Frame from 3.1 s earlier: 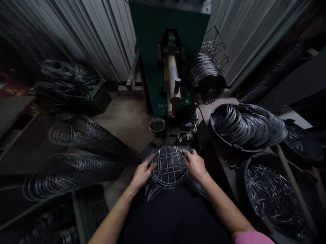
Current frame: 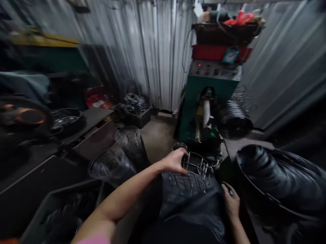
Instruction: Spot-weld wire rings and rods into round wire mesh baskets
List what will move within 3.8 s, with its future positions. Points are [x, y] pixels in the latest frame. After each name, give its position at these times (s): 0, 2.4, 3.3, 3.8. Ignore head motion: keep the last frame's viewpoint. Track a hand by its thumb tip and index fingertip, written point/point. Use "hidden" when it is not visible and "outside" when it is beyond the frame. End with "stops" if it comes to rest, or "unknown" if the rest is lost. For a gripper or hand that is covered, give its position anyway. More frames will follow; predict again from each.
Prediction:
round wire mesh basket: [192, 174] hidden [187, 189] [186, 189]
thin wire ring: hidden [292, 156] [187, 188] [186, 189]
right hand: [220, 187]/[217, 183] [303, 155]/[302, 152] [205, 188]/[201, 181] [204, 194]/[202, 183]

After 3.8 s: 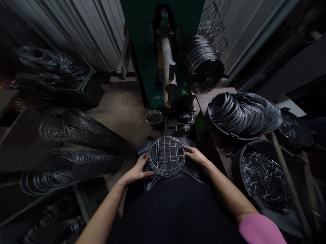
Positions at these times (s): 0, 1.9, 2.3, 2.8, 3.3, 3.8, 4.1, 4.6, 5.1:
round wire mesh basket: [167, 156] hidden hidden hidden [166, 175] [172, 134] [177, 133] [177, 137] [175, 136]
right hand: [184, 153]/[181, 145] [194, 143]/[196, 143] [196, 143]/[196, 142] unknown

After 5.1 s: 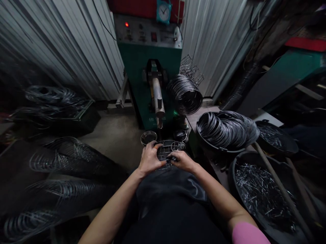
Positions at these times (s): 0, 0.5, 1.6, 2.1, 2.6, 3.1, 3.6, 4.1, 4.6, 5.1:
round wire mesh basket: [167, 154] [164, 149] [161, 134] [160, 132] [160, 131] [157, 133] [160, 146] [166, 149] [168, 153] [166, 152]
left hand: [164, 160]/[162, 145] [160, 153]/[159, 140] [158, 135]/[155, 126] [158, 130]/[154, 122] [157, 133]/[150, 120] [153, 137]/[145, 129] [157, 153]/[148, 136] [166, 157]/[162, 138] [165, 157]/[161, 139] [163, 157]/[160, 138]
right hand: [169, 161]/[165, 159] [166, 153]/[164, 153] [163, 134]/[159, 132] [167, 128]/[166, 129] [179, 139]/[178, 136] [186, 147]/[186, 146] [183, 161]/[182, 160] [174, 152]/[173, 149] [172, 160]/[168, 155] [172, 158]/[166, 156]

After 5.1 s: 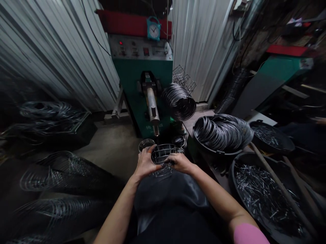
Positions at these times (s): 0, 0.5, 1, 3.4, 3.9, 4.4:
round wire mesh basket: [164, 159] [158, 150] [157, 146] hidden hidden hidden
left hand: [160, 165]/[156, 145] [154, 154]/[150, 138] [155, 146]/[149, 133] unknown
right hand: [170, 164]/[163, 163] [164, 153]/[158, 152] [161, 145]/[157, 144] unknown

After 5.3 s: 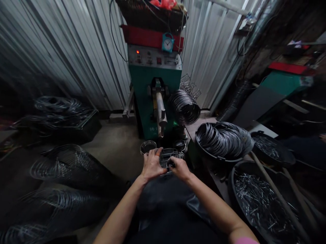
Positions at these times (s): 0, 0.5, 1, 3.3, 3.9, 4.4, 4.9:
round wire mesh basket: [167, 161] [166, 156] [164, 149] [158, 150] [165, 157] [165, 156] [162, 150]
left hand: [165, 167]/[163, 148] [163, 160]/[162, 143] [161, 152]/[159, 137] [155, 156]/[145, 142] [163, 162]/[160, 144] [162, 160]/[160, 143] [159, 155]/[157, 139]
right hand: [171, 165]/[167, 161] [170, 162]/[165, 159] [169, 153]/[162, 151] [175, 164]/[173, 160] [168, 159]/[164, 159] [167, 161]/[163, 159] [164, 154]/[161, 154]

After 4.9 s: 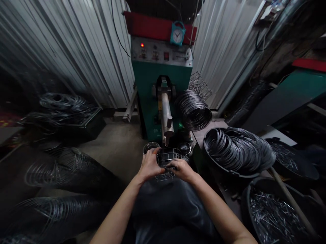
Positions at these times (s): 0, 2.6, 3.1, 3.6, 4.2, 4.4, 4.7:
round wire mesh basket: [166, 163] [163, 150] [162, 165] [169, 174] [170, 172] [169, 169] [167, 162]
left hand: [163, 169]/[161, 149] [159, 154]/[148, 138] [158, 170]/[150, 151] [166, 180]/[163, 157] [167, 177]/[164, 154] [165, 173]/[163, 152] [163, 166]/[161, 147]
right hand: [168, 168]/[165, 168] [183, 190]/[181, 189] [179, 182]/[177, 175] [173, 177]/[169, 177] [172, 178]/[167, 176] [171, 174]/[167, 173] [169, 167]/[165, 165]

